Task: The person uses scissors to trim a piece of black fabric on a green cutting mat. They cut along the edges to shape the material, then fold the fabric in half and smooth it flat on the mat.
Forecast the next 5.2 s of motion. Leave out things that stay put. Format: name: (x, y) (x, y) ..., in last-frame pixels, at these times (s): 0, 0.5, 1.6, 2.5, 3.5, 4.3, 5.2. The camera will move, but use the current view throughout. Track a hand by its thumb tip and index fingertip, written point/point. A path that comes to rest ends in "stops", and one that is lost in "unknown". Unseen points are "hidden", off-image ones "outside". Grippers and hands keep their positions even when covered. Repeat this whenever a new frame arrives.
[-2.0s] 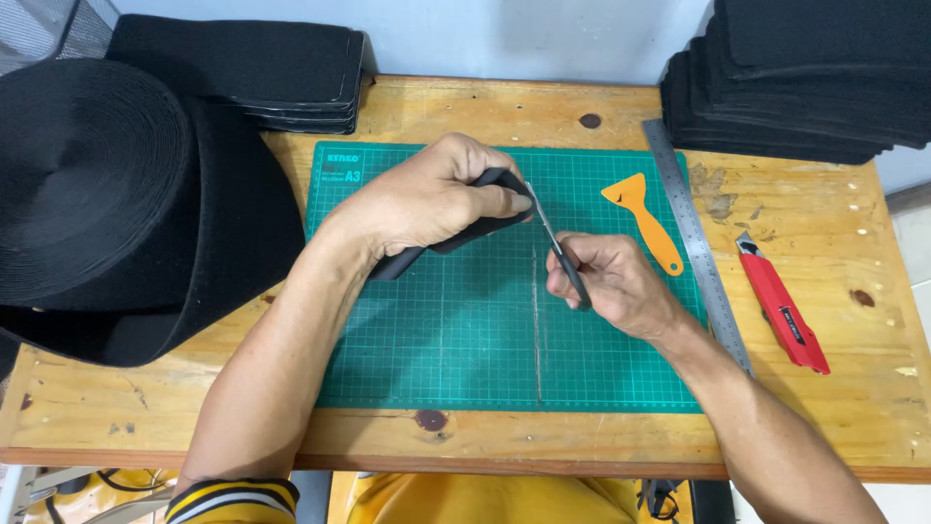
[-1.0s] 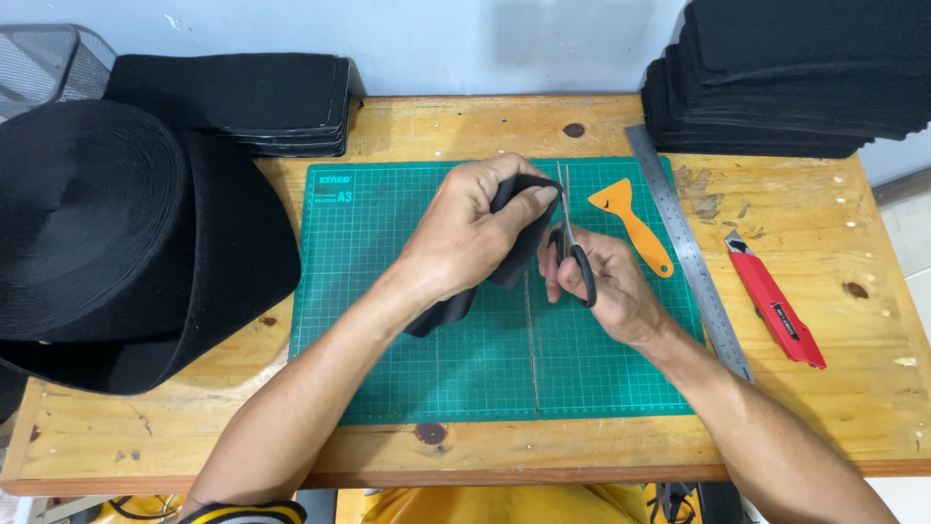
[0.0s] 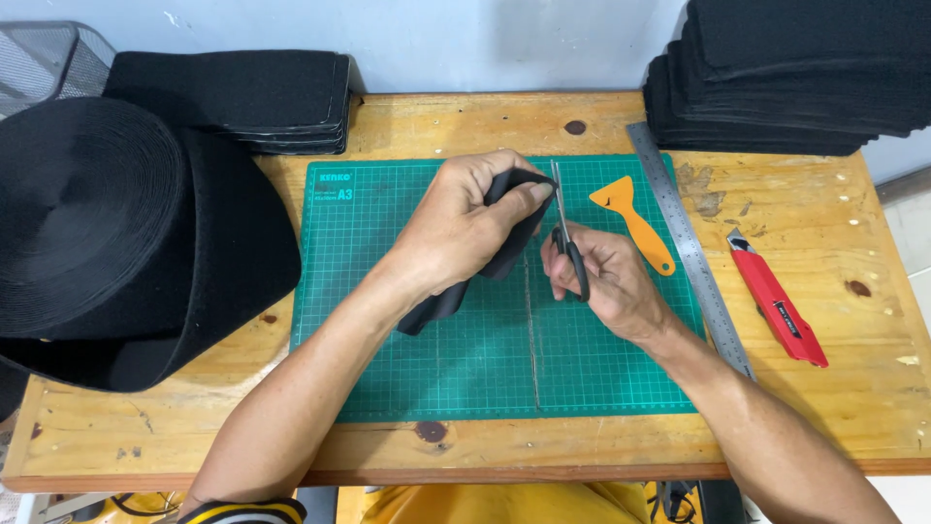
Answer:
black fabric piece: (505, 255) (495, 251) (486, 251) (486, 252) (506, 249) (505, 253) (509, 258)
right hand: (546, 259)/(546, 286) (544, 263)/(548, 292) (538, 263)/(545, 294) (539, 264)/(549, 296) (555, 241)/(561, 266) (556, 250)/(553, 279) (551, 251)/(545, 278)

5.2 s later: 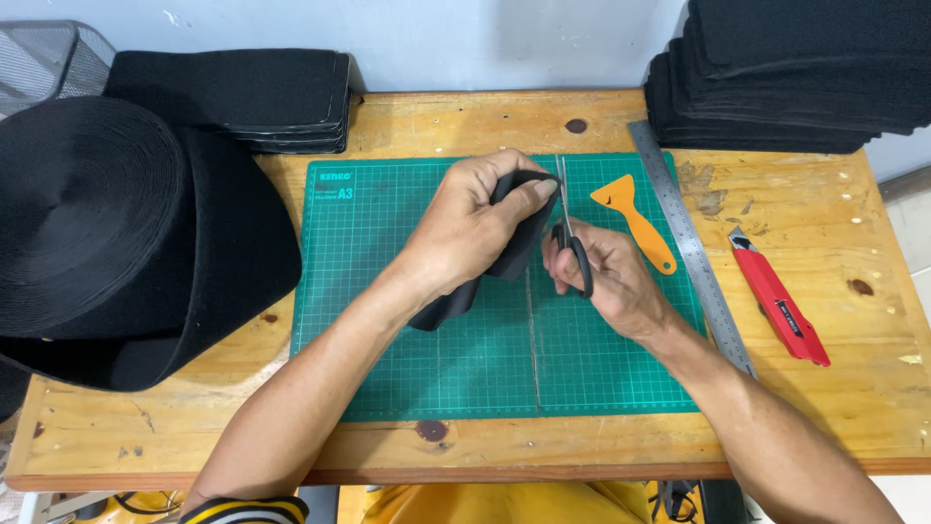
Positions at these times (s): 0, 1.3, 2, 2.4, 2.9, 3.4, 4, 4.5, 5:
black fabric piece: (509, 258) (504, 253) (498, 254) (490, 251) (487, 251) (478, 251) (463, 250) (493, 245) (506, 251)
black-handled scissors: (569, 230) (566, 230) (566, 234) (562, 236) (563, 236) (561, 240) (563, 240) (629, 189) (565, 231)
left hand: (541, 185)/(555, 192) (539, 183)/(550, 193) (536, 190)/(551, 197) (529, 188)/(541, 199) (535, 191)/(544, 203) (523, 194)/(535, 206) (507, 195)/(519, 207) (521, 181)/(528, 182) (536, 175)/(546, 178)
right hand: (551, 250)/(545, 277) (544, 254)/(551, 285) (547, 259)/(554, 289) (545, 265)/(552, 299) (544, 265)/(555, 299) (543, 271)/(557, 305) (550, 268)/(566, 301) (617, 208)/(606, 247) (543, 257)/(559, 273)

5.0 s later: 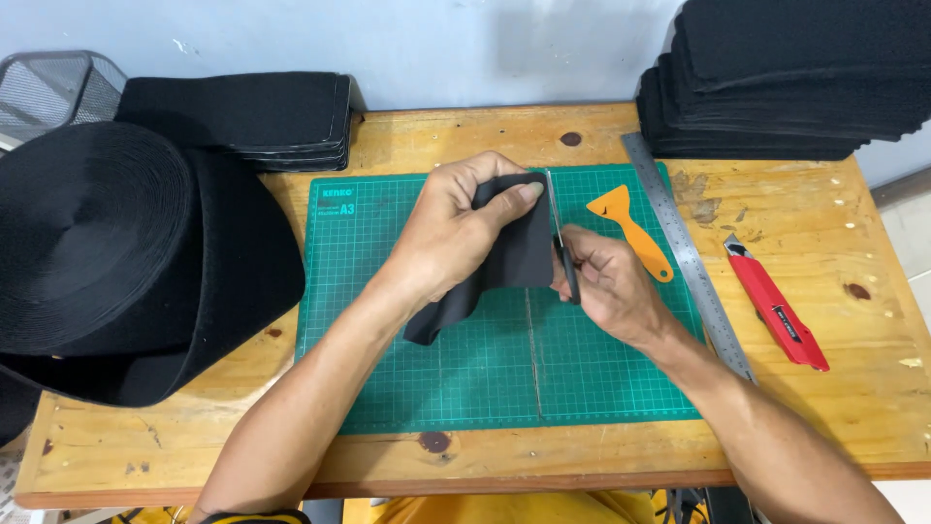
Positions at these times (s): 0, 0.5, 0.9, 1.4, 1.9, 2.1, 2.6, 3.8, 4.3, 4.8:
black fabric piece: (503, 262) (509, 266) (508, 270) (507, 267) (508, 270) (508, 270) (507, 266) (501, 265) (488, 262) (476, 257)
black-handled scissors: (561, 242) (563, 241) (562, 242) (563, 241) (562, 240) (562, 243) (561, 244) (561, 242) (559, 245) (578, 229)
right hand: (540, 268)/(557, 283) (543, 263)/(547, 288) (543, 265)/(547, 291) (546, 262)/(544, 290) (541, 263)/(544, 291) (544, 265)/(543, 291) (544, 266)/(547, 291) (539, 270)/(548, 299) (541, 273)/(554, 304) (562, 247)/(564, 279)

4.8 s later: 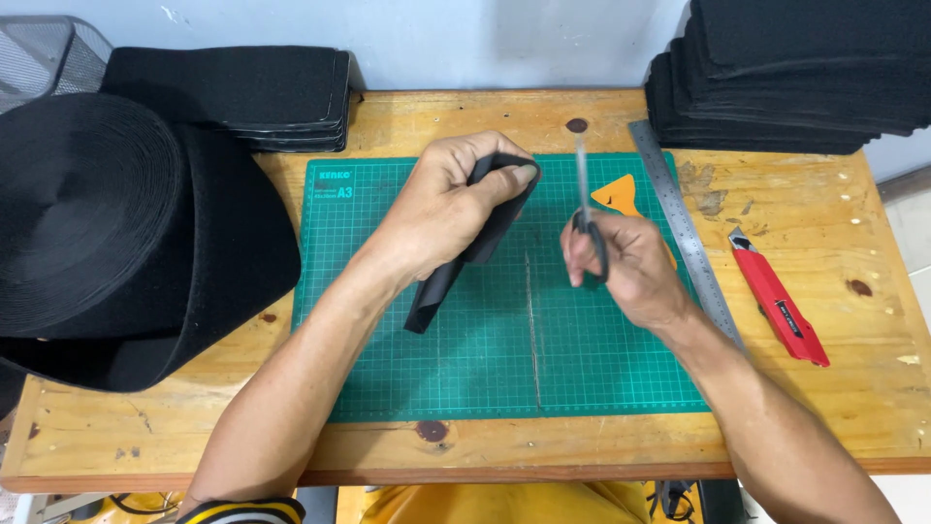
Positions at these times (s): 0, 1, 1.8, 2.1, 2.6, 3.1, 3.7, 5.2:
black fabric piece: (480, 245) (460, 258) (404, 241) (409, 239) (461, 243) (496, 296) (495, 298) (470, 236)
black-handled scissors: (585, 218) (747, 134) (627, 185) (633, 188) (584, 195) (611, 194) (609, 192) (568, 232)
left hand: (525, 176)/(537, 181) (506, 200)/(491, 212) (429, 179)/(416, 186) (441, 180)/(426, 190) (498, 187)/(501, 183) (564, 243)/(538, 231) (566, 249)/(541, 239) (510, 199)/(503, 164)
right hand: (568, 236)/(568, 269) (709, 157)/(703, 183) (600, 212)/(627, 223) (609, 212)/(611, 205) (565, 230)/(627, 208) (580, 231)/(623, 190) (581, 226)/(620, 192) (556, 254)/(565, 273)

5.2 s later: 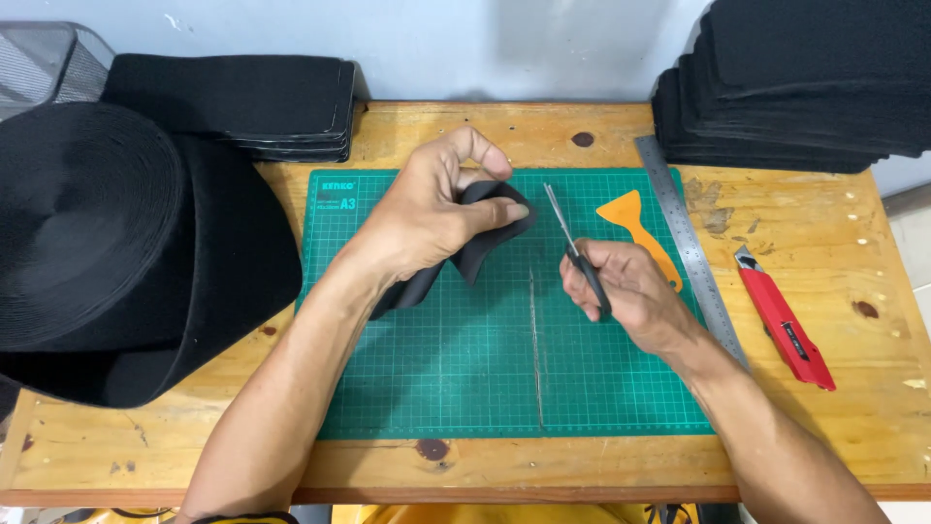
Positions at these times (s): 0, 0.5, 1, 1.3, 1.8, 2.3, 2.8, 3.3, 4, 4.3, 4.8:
black fabric piece: (474, 253) (479, 261) (479, 262) (476, 261) (478, 262) (477, 261) (490, 250) (515, 286) (529, 272) (506, 206) (526, 280)
black-handled scissors: (573, 250) (565, 261) (560, 264) (557, 262) (558, 262) (559, 263) (601, 233) (628, 217) (657, 193) (671, 190) (635, 201)
left hand: (516, 217)/(509, 181) (525, 223)/(518, 186) (524, 225)/(512, 188) (521, 228)/(510, 189) (521, 231)/(512, 192) (520, 230)/(511, 192) (519, 189)/(510, 156) (551, 233)/(541, 208) (512, 264)/(506, 237) (426, 152)/(412, 131) (546, 222)/(518, 169)
right hand: (561, 273)/(570, 291) (555, 289)/(559, 307) (546, 295)/(559, 314) (545, 292)/(561, 313) (544, 295)/(563, 315) (544, 291)/(567, 316) (589, 249)/(579, 278) (581, 245)/(607, 199) (621, 210)/(659, 184) (636, 211)/(674, 186) (592, 231)/(628, 205)

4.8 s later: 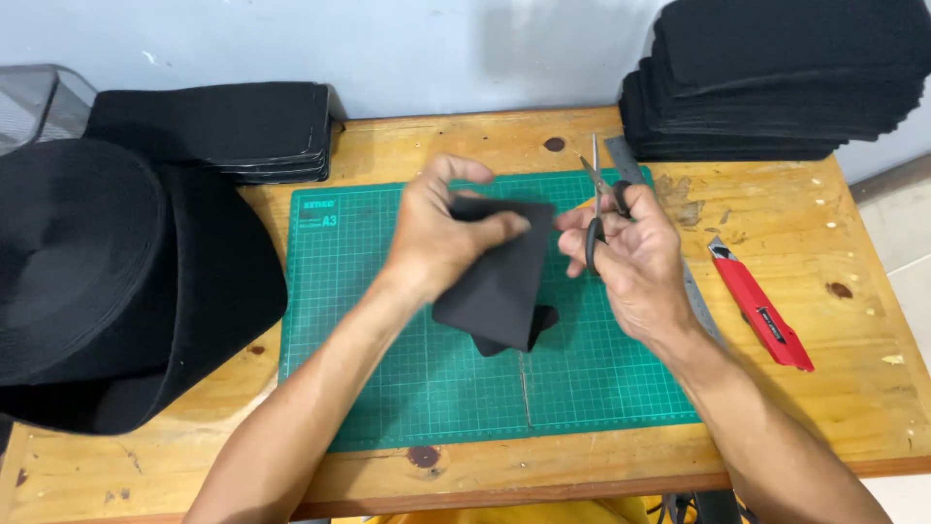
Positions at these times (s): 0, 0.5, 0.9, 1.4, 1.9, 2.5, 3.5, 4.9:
black-handled scissors: (601, 201) (601, 206) (590, 215) (552, 244) (551, 243) (553, 243) (550, 259) (553, 256)
left hand: (517, 226)/(487, 177) (546, 252)/(535, 235) (523, 198)/(516, 202) (510, 189)/(487, 172) (512, 192)/(489, 179) (517, 193)/(494, 179) (520, 208)/(500, 205) (525, 212)/(509, 195)
right hand: (562, 232)/(596, 204) (559, 234)/(600, 213) (572, 237)/(575, 255) (535, 267)/(557, 292) (534, 269)/(558, 294) (537, 265)/(561, 293) (528, 277)/(537, 297) (530, 275)/(540, 298)

